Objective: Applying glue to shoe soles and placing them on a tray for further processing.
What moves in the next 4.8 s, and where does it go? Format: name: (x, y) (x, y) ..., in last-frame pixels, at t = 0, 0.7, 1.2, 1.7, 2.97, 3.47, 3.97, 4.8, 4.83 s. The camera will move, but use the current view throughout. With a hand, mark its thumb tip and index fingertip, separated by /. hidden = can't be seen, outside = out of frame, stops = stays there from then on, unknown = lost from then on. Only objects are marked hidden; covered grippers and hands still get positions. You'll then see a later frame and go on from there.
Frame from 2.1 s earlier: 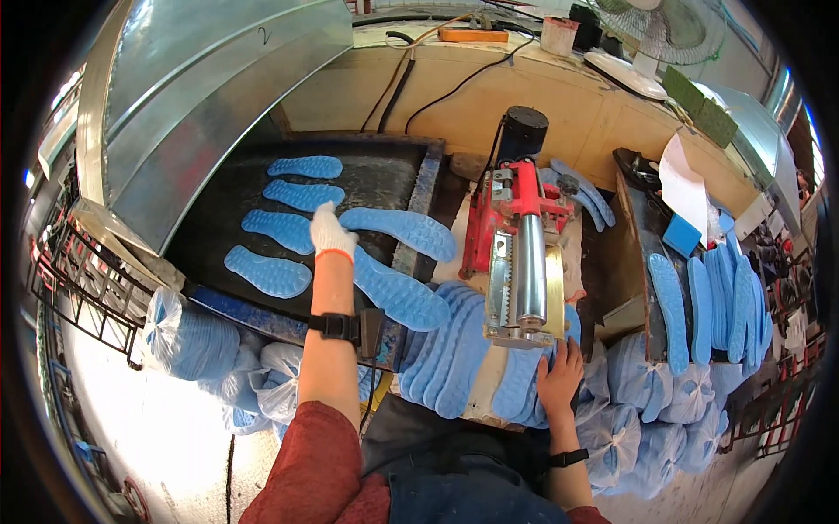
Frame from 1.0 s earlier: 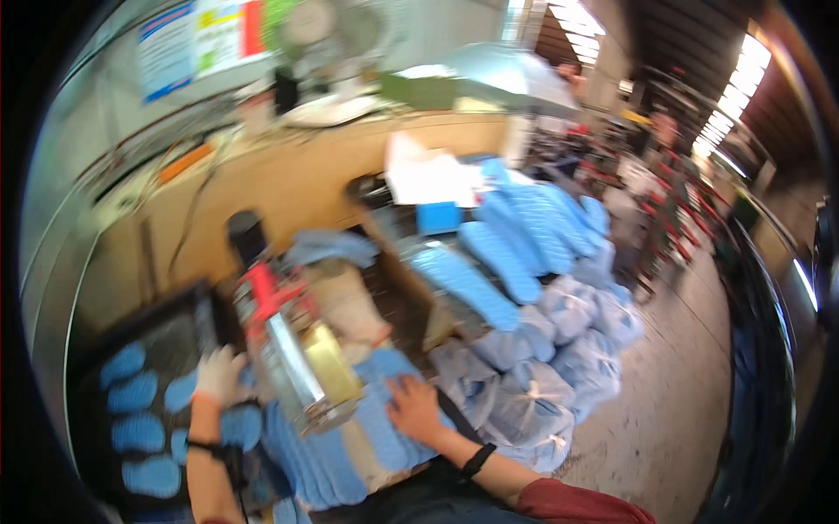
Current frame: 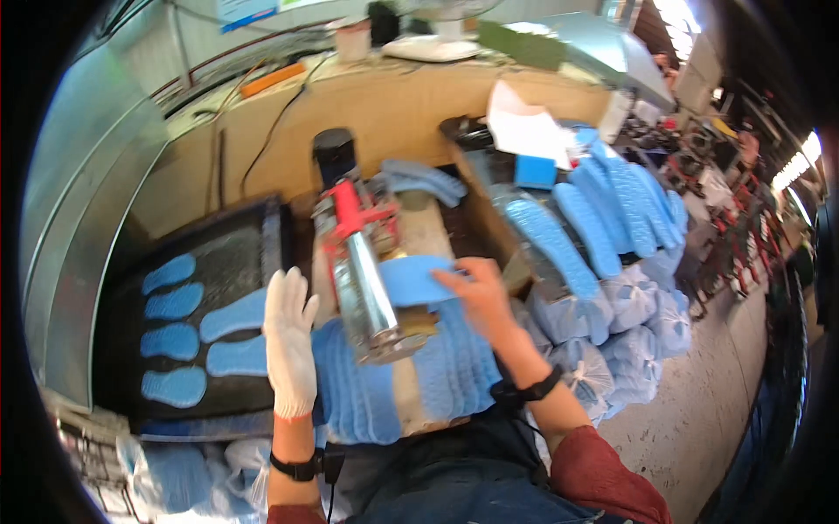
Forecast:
blue shoe sole: (413, 280) (329, 375) (222, 283) (222, 307) stops
blue shoe sole: (378, 397) (378, 397) (380, 385) (454, 298) (318, 402) (251, 238) (223, 278) stops
left hand: (261, 321)/(276, 275) (280, 362)/(309, 345) (189, 284)/(208, 262) (298, 306)/(275, 272) (256, 348)/(284, 332) (234, 250)/(234, 255) (176, 241)/(180, 231) (319, 438)/(316, 391) (317, 439)/(317, 394)
right hand: (452, 290)/(439, 273) (371, 395)/(379, 369) (390, 386)/(390, 368) (460, 317)/(457, 295) (415, 371)/(413, 350) (450, 367)/(453, 350) (422, 357)/(424, 334) (698, 206)/(710, 202) (698, 206)/(710, 203)

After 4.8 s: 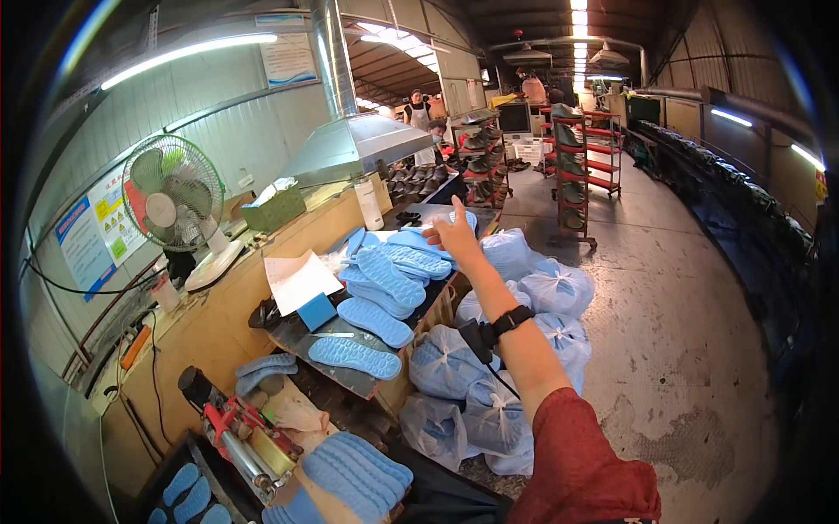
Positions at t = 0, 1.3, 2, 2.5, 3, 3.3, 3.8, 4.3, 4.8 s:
left hand: outside/(252, 523) outside/(283, 523) (304, 508)/(267, 506) (289, 495)/(272, 497) (262, 488)/(268, 479) (317, 499)/(289, 491) (309, 499)/(299, 507) stops
right hand: (434, 219)/(453, 199) (347, 498)/(334, 486) (356, 501)/(340, 486) (357, 500)/(340, 484) (353, 503)/(334, 486) (359, 502)/(342, 483) unknown

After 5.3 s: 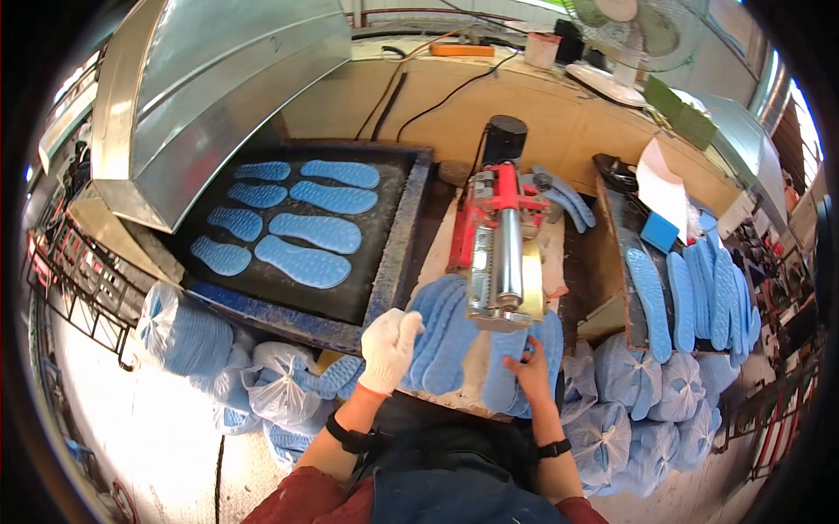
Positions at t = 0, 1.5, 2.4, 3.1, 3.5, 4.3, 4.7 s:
left hand: (416, 317)/(419, 322) (387, 295)/(377, 274) (399, 302)/(379, 257) (383, 302)/(369, 261) (392, 298)/(381, 257) (382, 295)/(375, 259) (382, 298)/(373, 261)
right hand: (506, 360)/(524, 341) (498, 355)/(507, 354) (512, 357)/(517, 358) (517, 406)/(511, 390) (562, 363)/(577, 353) (519, 351)/(554, 335) (497, 351)/(516, 332)

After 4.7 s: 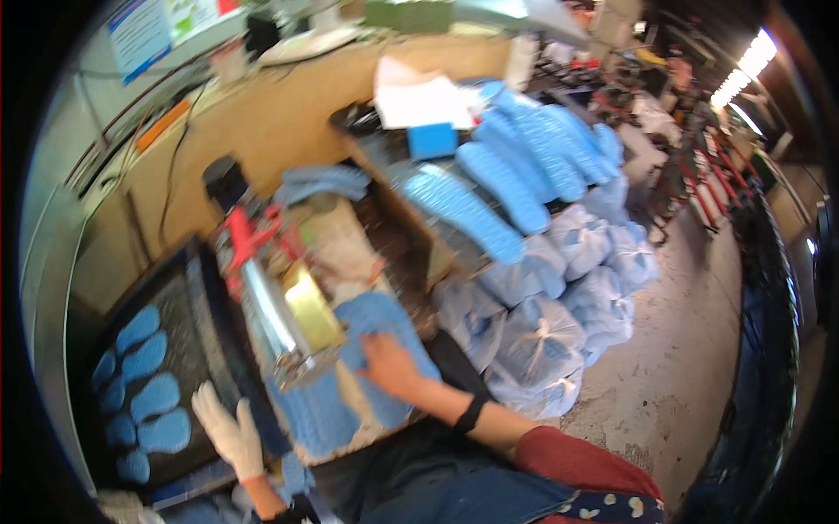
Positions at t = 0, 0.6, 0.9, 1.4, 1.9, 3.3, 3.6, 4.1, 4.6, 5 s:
blue shoe sole: (370, 371) (389, 346) (362, 356) (358, 355) (354, 354) (345, 349) (343, 346) (344, 346) (341, 345) (349, 352)
left hand: (240, 406)/(207, 385) (247, 397)/(213, 375) (240, 402)/(211, 387) (230, 401)/(227, 407) (220, 405)/(207, 392) (234, 409)/(214, 386) (230, 408)/(209, 385) (232, 402)/(211, 390) (236, 404)/(215, 383) (241, 410)/(216, 389)
right hand: (367, 364)/(367, 336) (383, 342)/(388, 327) (360, 348)/(369, 331) (349, 342)/(355, 317) (348, 342)/(351, 317) (347, 343)/(351, 316) (345, 344)/(349, 315) (348, 342)/(353, 316) (347, 341)/(353, 311) (353, 347)/(358, 320)

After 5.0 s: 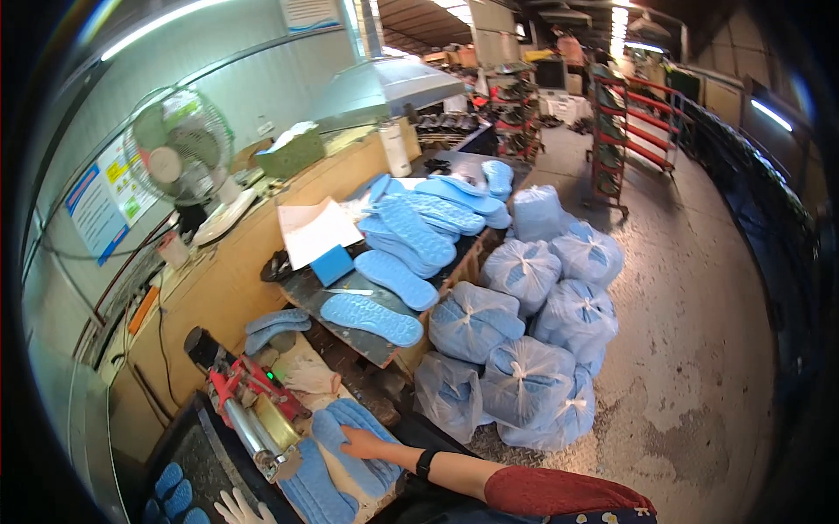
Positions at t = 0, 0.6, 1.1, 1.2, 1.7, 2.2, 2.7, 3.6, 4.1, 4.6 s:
blue shoe sole: (345, 451) (315, 389) (272, 415) (273, 424) (281, 512) (235, 519) (221, 514) stops
blue shoe sole: (323, 486) (323, 486) (323, 486) (323, 486) (323, 486) (336, 482) (255, 420) (243, 493) (216, 482) (207, 486)
blue shoe sole: hidden hidden (347, 454) (347, 454) (347, 454) (347, 454) (347, 454) (347, 454) (364, 458) (253, 410)
left hand: (257, 505)/(233, 490) (255, 501)/(225, 487) (222, 447)/(211, 431) (233, 456)/(236, 440) (245, 508)/(254, 491) (227, 523)/(220, 523) (193, 438)/(191, 415) (224, 491)/(220, 483) (188, 497)/(196, 491) (189, 445)/(185, 421)
right hand: (339, 444)/(340, 423) (340, 398)/(322, 385) (316, 418)/(308, 402) (351, 423)/(345, 415) (341, 471)/(336, 450) (341, 448)/(340, 439) (282, 427)/(259, 408) (360, 452)/(351, 432) (357, 437)/(353, 424) (288, 410)/(273, 393)

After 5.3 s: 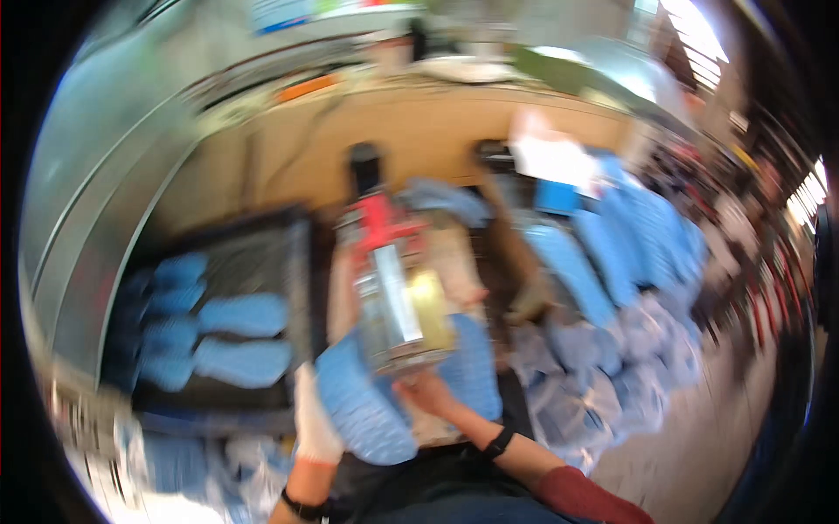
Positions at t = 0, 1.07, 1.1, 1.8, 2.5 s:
blue shoe sole: (362, 403) (245, 275) stops
blue shoe sole: (397, 397) (402, 300) (391, 305) (330, 388) (237, 238)
left hand: (304, 364)/(331, 354) (287, 281)/(302, 255) (295, 280)/(309, 254) (280, 339)/(320, 330) (199, 255)/(212, 245)
right hand: (396, 388)/(405, 378) (461, 304)/(443, 288) (451, 311)/(436, 294) (457, 383)/(462, 365) (448, 383)/(453, 357)

